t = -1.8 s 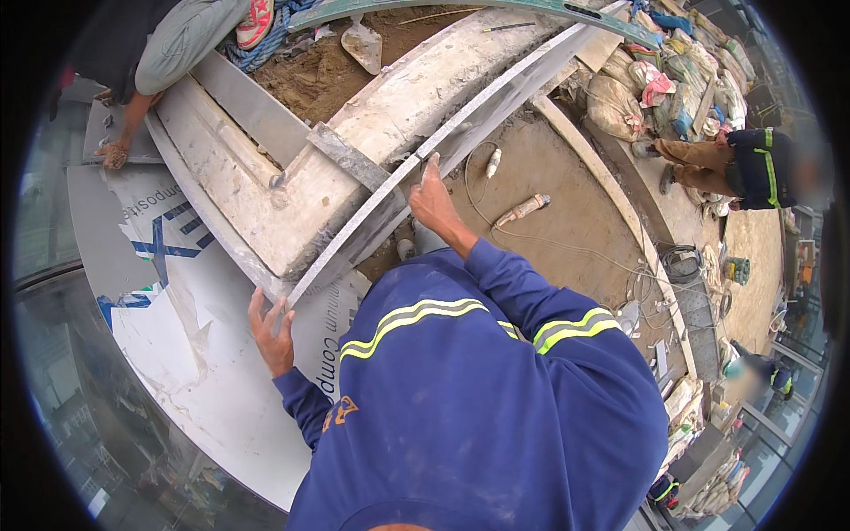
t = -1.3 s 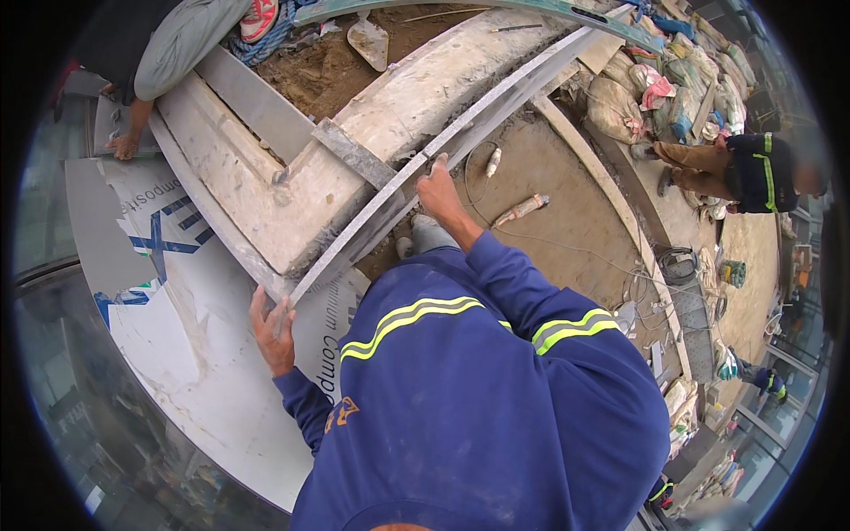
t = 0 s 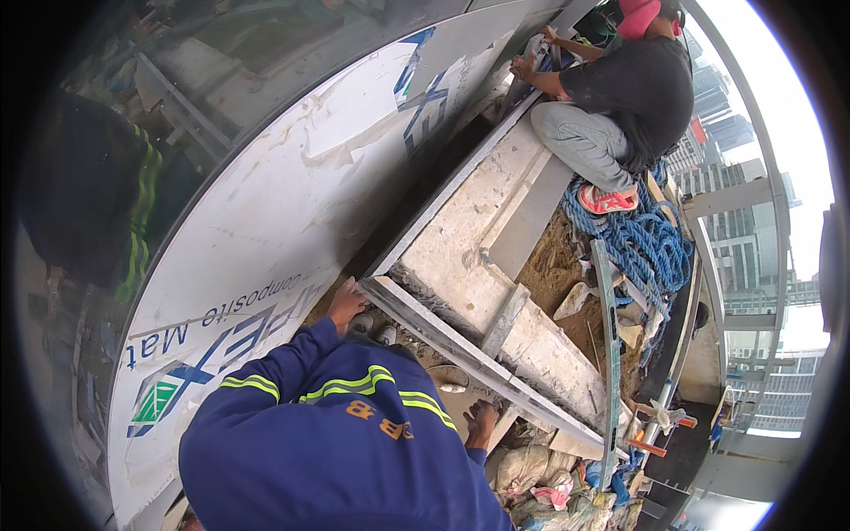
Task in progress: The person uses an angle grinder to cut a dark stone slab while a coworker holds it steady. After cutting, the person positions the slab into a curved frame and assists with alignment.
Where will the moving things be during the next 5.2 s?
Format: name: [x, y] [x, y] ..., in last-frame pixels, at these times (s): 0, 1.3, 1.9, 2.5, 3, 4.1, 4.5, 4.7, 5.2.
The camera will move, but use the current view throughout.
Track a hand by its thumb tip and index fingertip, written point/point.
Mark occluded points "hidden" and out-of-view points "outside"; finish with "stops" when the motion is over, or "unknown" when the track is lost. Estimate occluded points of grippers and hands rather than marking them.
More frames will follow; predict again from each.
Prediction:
left hand: [365, 295]/[352, 278] [326, 296]/[323, 289] [327, 289]/[320, 285] [325, 286]/[319, 281] [324, 276]/[322, 269] [321, 225]/[323, 219] [324, 230]/[327, 224] [327, 221]/[331, 216] [333, 222]/[338, 216]
right hand: [481, 401]/[479, 399] [490, 406]/[488, 406] [503, 411]/[498, 411] [517, 418]/[517, 417] [516, 420]/[514, 420] [521, 430]/[521, 430] [531, 432]/[532, 435] [541, 432]/[543, 436] [602, 363]/[619, 367]

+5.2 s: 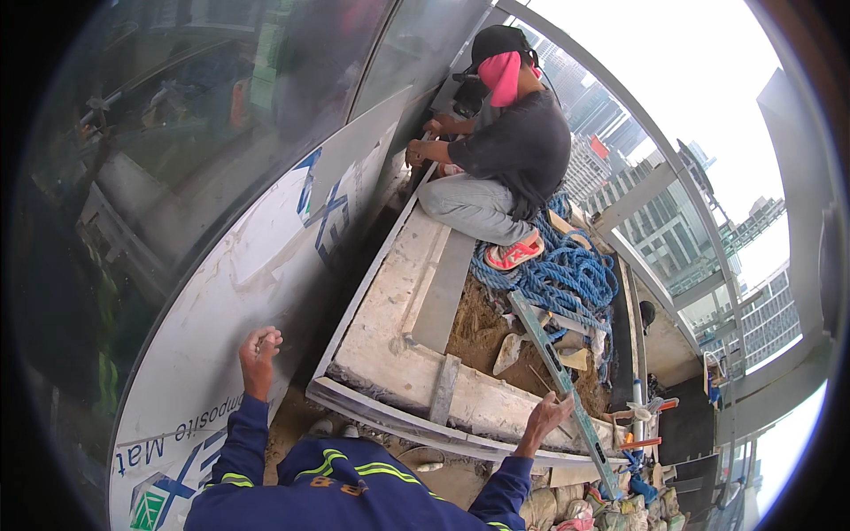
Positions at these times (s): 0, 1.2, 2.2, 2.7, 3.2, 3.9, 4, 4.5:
left hand: [269, 335]/[273, 330] [245, 384]/[247, 379] [242, 381]/[243, 376] [243, 391]/[245, 385] [274, 350]/[278, 347] [286, 329]/[289, 326] stops
right hand: [552, 394]/[570, 391] [391, 274]/[403, 264] [390, 272]/[399, 261] [418, 253]/[427, 245] [423, 259]/[431, 252] stops

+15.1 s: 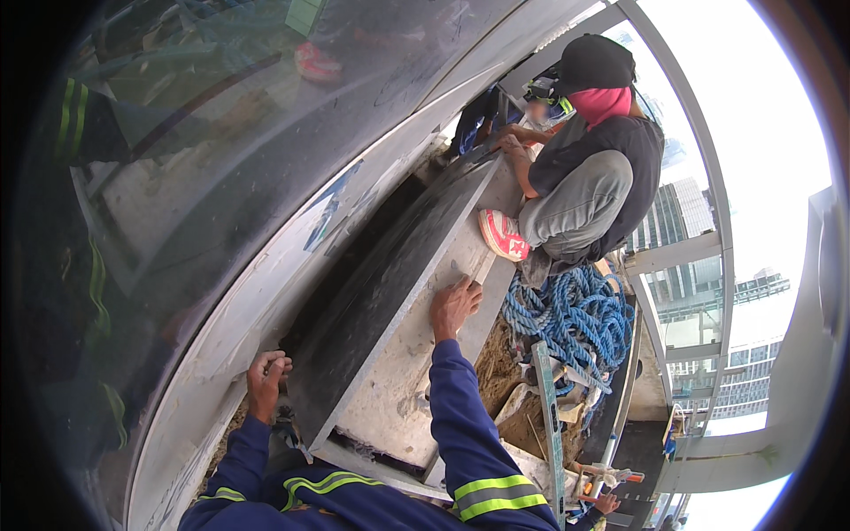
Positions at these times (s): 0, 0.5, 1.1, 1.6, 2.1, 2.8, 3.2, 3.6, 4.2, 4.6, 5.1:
small stone chip: hidden hidden hidden hidden hidden hidden [482, 287] [520, 422] [518, 438] [485, 380] [481, 338]
left hand: [279, 360]/[283, 355] [277, 360]/[281, 355] [278, 360]/[282, 356] [278, 362]/[281, 356] [279, 362]/[282, 357] [247, 363]/[250, 355] [231, 374]/[236, 361] [440, 390]/[442, 370] [461, 349]/[451, 312] [461, 356]/[453, 311] [458, 357]/[455, 315]
right hand: [452, 288]/[464, 281] [452, 287]/[464, 281] [452, 287]/[463, 282] [452, 287]/[464, 281] [452, 286]/[463, 280] [446, 282]/[456, 276] [471, 294]/[476, 287] [514, 422]/[515, 414] [515, 438]/[514, 431] [478, 379]/[480, 370] [473, 337]/[475, 329]

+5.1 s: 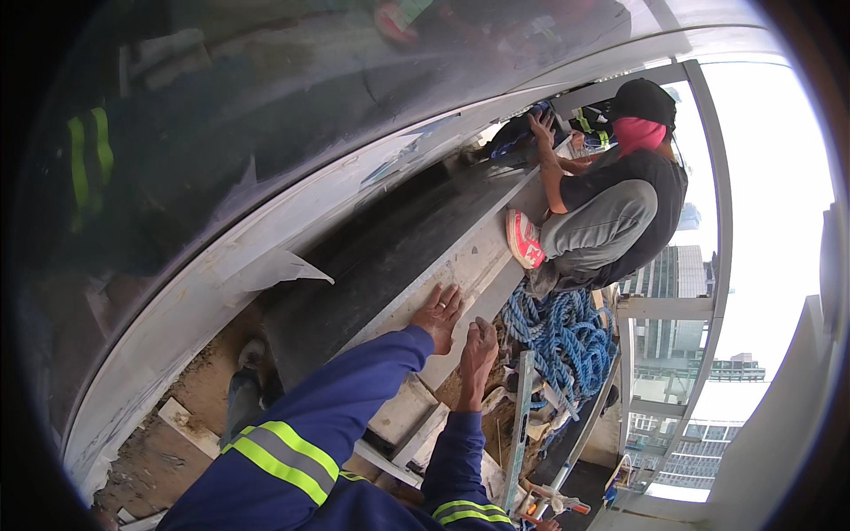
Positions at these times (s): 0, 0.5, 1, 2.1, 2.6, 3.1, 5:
small stone chip: [482, 327] [494, 279] [489, 267] [489, 269] [490, 271] [490, 270] hidden
right hand: [476, 324]/[478, 318] [486, 277]/[490, 272] [482, 270]/[487, 261] [474, 274]/[478, 263] [474, 273]/[479, 262] [475, 274]/[480, 263] [495, 248]/[500, 264]

